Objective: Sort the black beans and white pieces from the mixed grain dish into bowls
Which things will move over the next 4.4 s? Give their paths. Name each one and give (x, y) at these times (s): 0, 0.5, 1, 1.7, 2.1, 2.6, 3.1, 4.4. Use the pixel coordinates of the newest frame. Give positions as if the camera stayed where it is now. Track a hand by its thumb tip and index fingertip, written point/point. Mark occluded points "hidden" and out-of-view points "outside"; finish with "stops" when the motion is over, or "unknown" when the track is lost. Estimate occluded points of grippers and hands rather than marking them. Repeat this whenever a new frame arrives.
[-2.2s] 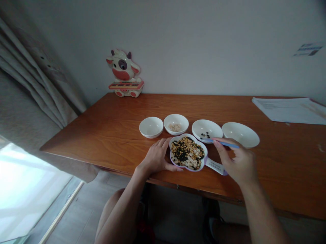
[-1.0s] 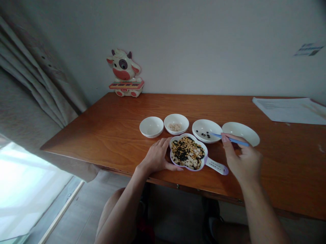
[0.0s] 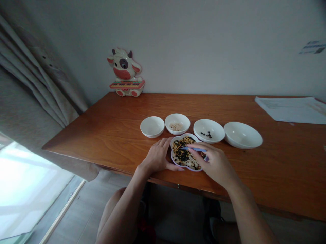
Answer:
blue tweezers: (194, 149) (192, 150) (195, 148) (228, 139) (229, 139) (236, 139) (224, 141) (208, 154)
right hand: (191, 150)/(187, 147) (189, 151)/(184, 148) (192, 150)/(188, 147) (223, 139)/(222, 135) (224, 140)/(222, 135) (232, 139)/(226, 135) (222, 142)/(219, 140) (207, 157)/(202, 153)

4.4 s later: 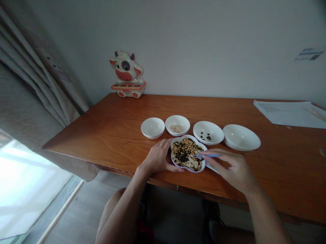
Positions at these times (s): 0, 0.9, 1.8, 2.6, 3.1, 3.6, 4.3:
blue tweezers: (208, 155) (208, 151) (206, 150) (206, 150) (207, 146) (208, 136) (196, 129)
right hand: (206, 158)/(201, 154) (208, 154)/(204, 151) (205, 151)/(203, 149) (205, 150)/(203, 150) (207, 146)/(205, 146) (205, 136)/(204, 137) (194, 128)/(194, 129)

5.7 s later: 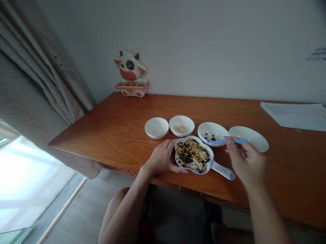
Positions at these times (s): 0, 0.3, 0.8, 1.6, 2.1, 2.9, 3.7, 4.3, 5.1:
blue tweezers: (229, 141) (224, 143) (226, 143) (245, 146) (225, 147) (205, 129) (205, 133) (226, 132) (190, 121)
white bowl with black beans: (213, 134) (213, 134) (213, 134) (213, 134) (214, 133) (205, 118) (209, 116) (209, 116) (194, 115)
white bowl with white pieces: (181, 125) (181, 125) (181, 125) (181, 125) (181, 125) (181, 125) (191, 126) (208, 134) (210, 134)
left hand: (188, 173)/(182, 141) (187, 172)/(182, 140) (187, 172)/(181, 138) (181, 175)/(178, 149) (183, 175)/(179, 148) (183, 172)/(180, 147) (175, 162)/(178, 146) (180, 170)/(178, 144) (181, 180)/(178, 143)
right hand: (227, 141)/(225, 140) (223, 143)/(221, 141) (225, 142)/(221, 141) (251, 139)/(242, 143) (214, 147)/(214, 144) (194, 130)/(197, 126) (193, 133)/(198, 137) (217, 132)/(222, 133) (188, 121)/(191, 123)

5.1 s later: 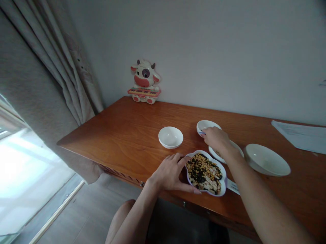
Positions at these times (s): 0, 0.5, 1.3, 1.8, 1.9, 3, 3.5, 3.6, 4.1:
blue tweezers: (203, 133) (194, 143) (246, 165) (242, 169) (244, 170) (242, 168) (235, 173) stops
white bowl with black beans: (209, 128) (197, 134) (197, 137) stops
left hand: (201, 198)/(195, 157) (201, 199)/(195, 157) (196, 195)/(193, 153) (204, 185)/(200, 153) (204, 196)/(201, 153) (190, 159)/(195, 154) stops
right hand: (202, 133)/(204, 135) (194, 143)/(193, 145) (250, 161)/(234, 159) (240, 169)/(230, 166) (242, 169)/(231, 167) (239, 166)/(230, 166) (233, 173)/(226, 171) stops

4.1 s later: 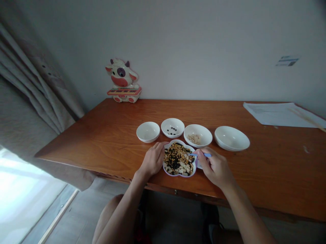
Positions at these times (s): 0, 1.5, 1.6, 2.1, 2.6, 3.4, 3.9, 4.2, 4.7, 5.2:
blue tweezers: (200, 155) (203, 151) (205, 151) (210, 148) (208, 150) (198, 156) (197, 156) (198, 155) (206, 151) (206, 150)
right hand: (198, 154)/(195, 155) (202, 150)/(196, 149) (204, 150)/(197, 148) (211, 149)/(204, 147) (207, 150)/(201, 148) (196, 155)/(193, 155) (195, 155)/(190, 155) (198, 154)/(192, 153) (205, 151)/(199, 148) (205, 151)/(200, 147)

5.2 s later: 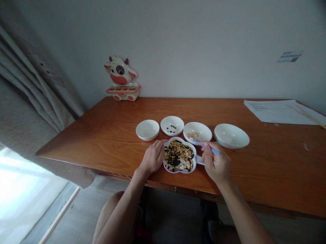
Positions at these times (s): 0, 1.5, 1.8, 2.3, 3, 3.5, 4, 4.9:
blue tweezers: (206, 147) (190, 151) (190, 151) (194, 149) (202, 143) (202, 144) (199, 147) (196, 149)
right hand: (205, 148)/(200, 144) (188, 152)/(185, 150) (188, 152)/(185, 151) (194, 149)/(189, 147) (200, 144)/(196, 141) (200, 144)/(196, 141) (197, 147)/(192, 144) (194, 148)/(192, 149)

